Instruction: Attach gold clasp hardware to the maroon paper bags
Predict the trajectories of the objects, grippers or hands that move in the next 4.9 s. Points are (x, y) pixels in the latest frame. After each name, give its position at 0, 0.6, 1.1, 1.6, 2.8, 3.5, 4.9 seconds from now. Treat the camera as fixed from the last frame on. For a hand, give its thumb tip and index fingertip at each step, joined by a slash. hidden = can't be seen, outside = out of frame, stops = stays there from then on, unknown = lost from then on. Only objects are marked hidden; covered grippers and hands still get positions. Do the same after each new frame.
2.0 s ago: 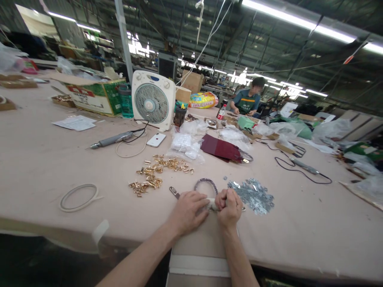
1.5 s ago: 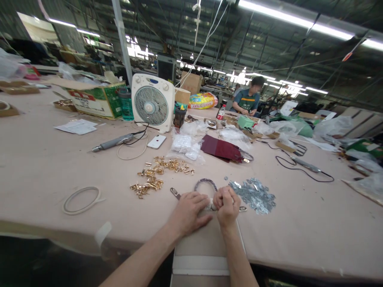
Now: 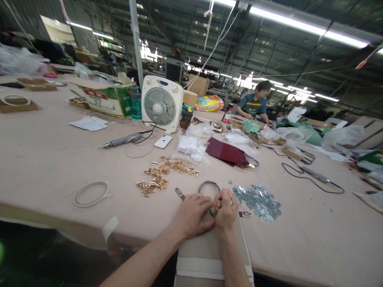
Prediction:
beige-backed bag panel with handle: (209, 246) (209, 247) (208, 247) (209, 247) (208, 254) (213, 250) (213, 248)
gray wrapped pressing tool: (215, 209) (210, 208) (213, 208) (211, 210) (211, 219) (190, 219) (189, 208)
left hand: (215, 223)/(216, 207) (211, 224)/(213, 208) (214, 225)/(213, 209) (213, 225)/(213, 209) (189, 215)/(194, 204) (188, 213)/(194, 201) (195, 227)/(193, 209)
right hand: (225, 191)/(222, 203) (209, 188)/(209, 200) (223, 193)/(220, 208) (218, 194)/(216, 208) (225, 197)/(220, 206) (203, 211)/(195, 220) (196, 183)/(192, 192)

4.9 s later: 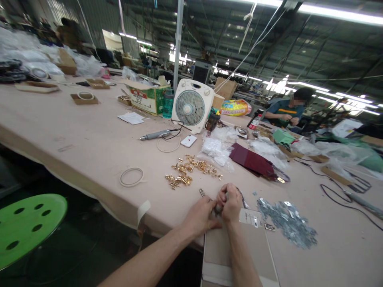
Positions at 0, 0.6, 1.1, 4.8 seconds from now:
long strip of cream tape: (144, 211) (144, 211) (144, 211) (163, 222)
left hand: (222, 228)/(220, 209) (221, 227)/(220, 212) (219, 225)/(217, 215) (155, 226)/(153, 238)
right hand: (228, 185)/(223, 193) (229, 197)/(225, 209) (224, 198)/(221, 212) (229, 245)/(228, 238)

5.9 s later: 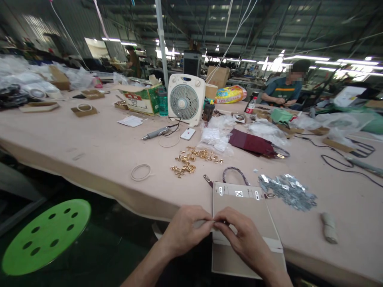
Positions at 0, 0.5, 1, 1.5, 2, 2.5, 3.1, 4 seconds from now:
long strip of cream tape: (203, 225) (210, 224) (204, 209) (205, 207) (205, 206) (206, 206) (199, 215) (197, 217)
left hand: (212, 223)/(218, 229) (215, 218)/(215, 225) (209, 202)/(209, 210) (212, 200)/(210, 208) (211, 199)/(209, 207) (211, 200)/(210, 205) (200, 214)/(199, 189) (196, 216)/(203, 197)
right hand: (217, 224)/(215, 227) (223, 223)/(218, 224) (251, 241)/(248, 244) (270, 190)/(269, 193) (264, 189)/(266, 193) (257, 189)/(256, 183) (240, 194)/(239, 190) (201, 213)/(196, 212)

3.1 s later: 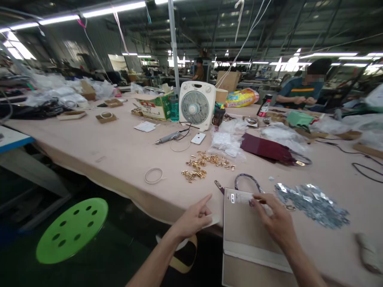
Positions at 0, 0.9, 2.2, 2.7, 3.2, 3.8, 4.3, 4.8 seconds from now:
long strip of cream tape: (211, 222) (209, 225) (214, 209) (215, 211) (214, 211) (216, 211) (218, 206) (218, 205)
left hand: (212, 222)/(210, 196) (208, 224)/(215, 204) (222, 202)/(219, 209) (223, 204)/(220, 211) (222, 204)/(220, 210) (220, 203)/(220, 204) (220, 206)/(222, 198) (220, 215)/(223, 196)
right hand: (255, 203)/(254, 199) (213, 221)/(208, 219) (255, 208)/(250, 209) (258, 198)/(255, 201) (255, 197)/(253, 198) (259, 192)/(254, 189) (262, 196)/(257, 189) (226, 210)/(221, 203)

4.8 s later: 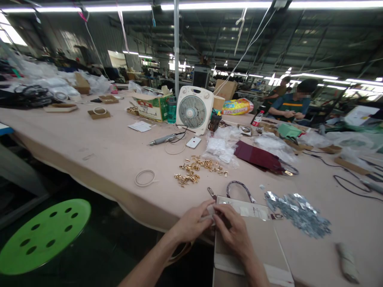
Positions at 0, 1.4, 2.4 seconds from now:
long strip of cream tape: (210, 212) (212, 222) (211, 224)
left hand: (212, 222)/(216, 202) (216, 215)/(214, 220) (214, 214)/(214, 219)
right hand: (218, 217)/(214, 210) (236, 205)/(234, 207) (228, 199)/(228, 194)

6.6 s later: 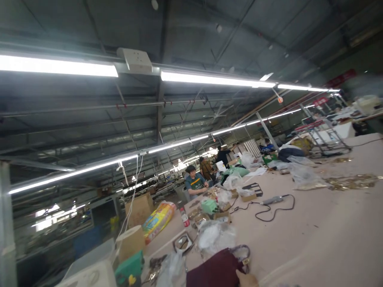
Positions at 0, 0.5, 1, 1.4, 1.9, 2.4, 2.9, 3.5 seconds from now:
maroon bag panel with handle: hidden (211, 264) outside hidden hidden hidden hidden hidden

